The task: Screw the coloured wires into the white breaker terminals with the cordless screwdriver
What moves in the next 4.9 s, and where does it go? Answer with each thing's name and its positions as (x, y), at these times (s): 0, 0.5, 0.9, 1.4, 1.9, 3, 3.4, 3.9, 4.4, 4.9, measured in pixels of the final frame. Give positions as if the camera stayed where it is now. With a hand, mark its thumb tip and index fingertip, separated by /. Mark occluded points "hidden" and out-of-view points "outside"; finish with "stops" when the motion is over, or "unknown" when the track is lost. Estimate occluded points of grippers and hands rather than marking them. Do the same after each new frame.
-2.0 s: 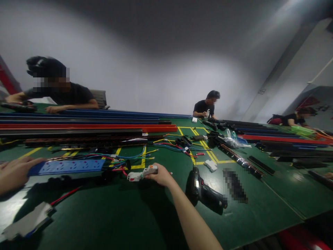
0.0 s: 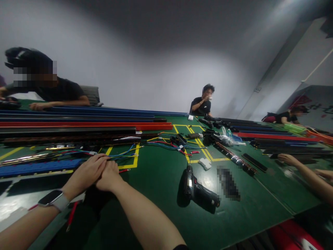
black cordless screwdriver: (198, 190) (198, 190) (198, 190) (198, 190) (198, 190) (198, 190) (198, 190) (198, 190) (198, 190) (192, 184)
white breaker: (205, 164) (205, 164) (205, 164) (205, 164) (205, 164) (207, 162) (193, 162) (188, 162) stops
bundle of coloured wires: (169, 146) (169, 146) (167, 146) (173, 147) (170, 149) (166, 155) (166, 156) (164, 156) stops
left hand: (103, 168)/(109, 162) (100, 170)/(105, 166) (122, 162)/(125, 156) (165, 171)/(168, 170) (169, 167)/(171, 160) (181, 162)/(183, 162) (181, 162)/(183, 161) (181, 163)/(185, 161) (183, 166)/(183, 164) (182, 164)/(183, 163)
right hand: (95, 181)/(103, 161) (97, 182)/(101, 164) (151, 153)/(149, 150) (187, 155)/(188, 152) (178, 156)/(179, 154) (204, 159)/(205, 156) (192, 166)/(192, 158) (192, 168)/(186, 160) (188, 175)/(188, 158) (202, 200)/(199, 186)

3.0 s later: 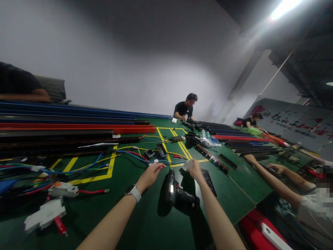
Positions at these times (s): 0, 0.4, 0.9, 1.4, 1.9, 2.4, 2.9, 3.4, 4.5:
black cordless screwdriver: (178, 192) (178, 192) (178, 192) (178, 192) (172, 191) (189, 195) (183, 205) hidden (170, 200)
white breaker: (188, 165) (174, 166) (169, 167) (167, 169) (167, 167) (167, 165) (166, 170) stops
right hand: (186, 162)/(187, 159) (174, 170)/(174, 162) (174, 172)/(168, 165) (169, 181)/(170, 162) (183, 205)/(180, 190) (190, 211)/(190, 198) (176, 212)/(176, 207) unknown

